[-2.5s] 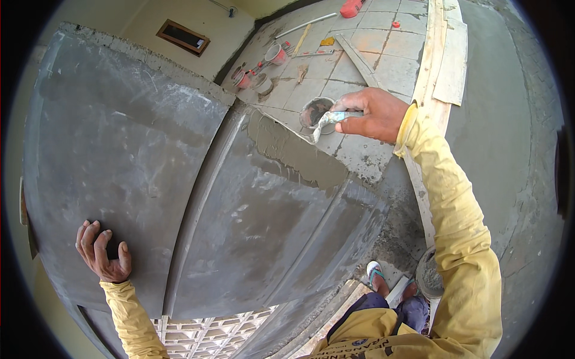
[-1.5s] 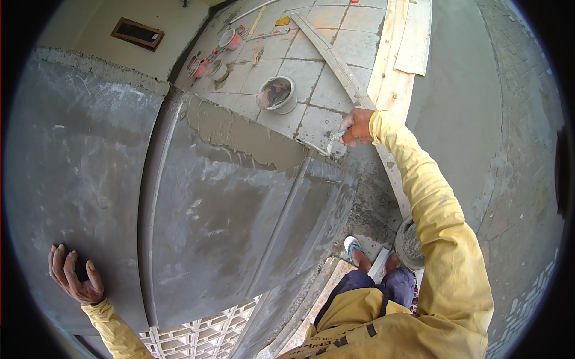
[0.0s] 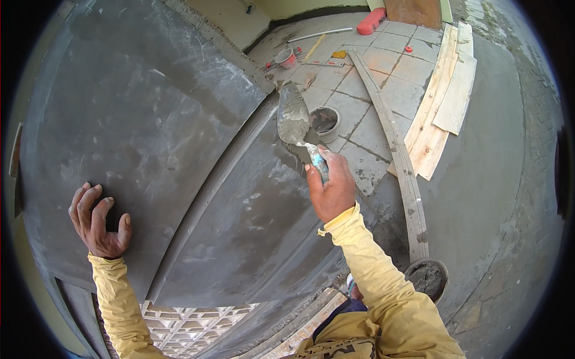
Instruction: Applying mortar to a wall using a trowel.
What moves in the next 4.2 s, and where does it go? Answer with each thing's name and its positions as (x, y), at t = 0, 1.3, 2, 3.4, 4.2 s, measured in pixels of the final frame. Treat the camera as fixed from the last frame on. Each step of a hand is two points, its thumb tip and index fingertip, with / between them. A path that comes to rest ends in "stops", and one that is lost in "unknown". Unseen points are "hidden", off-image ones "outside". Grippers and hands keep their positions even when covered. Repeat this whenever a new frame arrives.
pointed trowel with blue handle: (296, 131) (335, 199) (288, 162) (306, 154) (329, 206)
left hand: (124, 211)/(106, 201) (114, 211)/(100, 195) (120, 211)/(103, 198) (121, 212)/(104, 200) (110, 208)/(98, 192)
right hand: (311, 168)/(322, 148) (332, 220)/(340, 215) (290, 197)/(298, 189) (312, 192)/(323, 178) (326, 228)/(332, 225)

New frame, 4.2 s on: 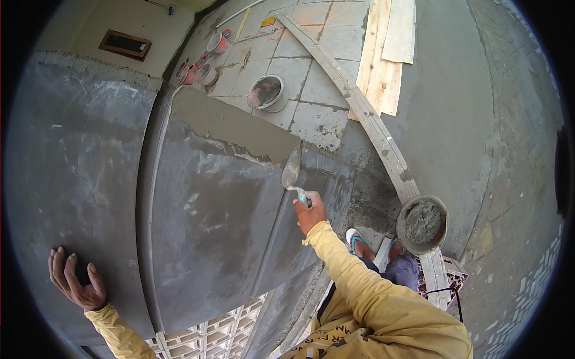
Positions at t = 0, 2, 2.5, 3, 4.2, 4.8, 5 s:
pointed trowel with blue handle: (291, 176) (398, 231) (408, 222) (385, 221) (320, 117) (314, 117) (313, 117)
right hand: (295, 200)/(302, 194) (401, 252)/(400, 247) (414, 234)/(413, 239) (390, 239)/(388, 233) (348, 114)/(338, 111) (339, 114)/(330, 110) (338, 114)/(329, 110)

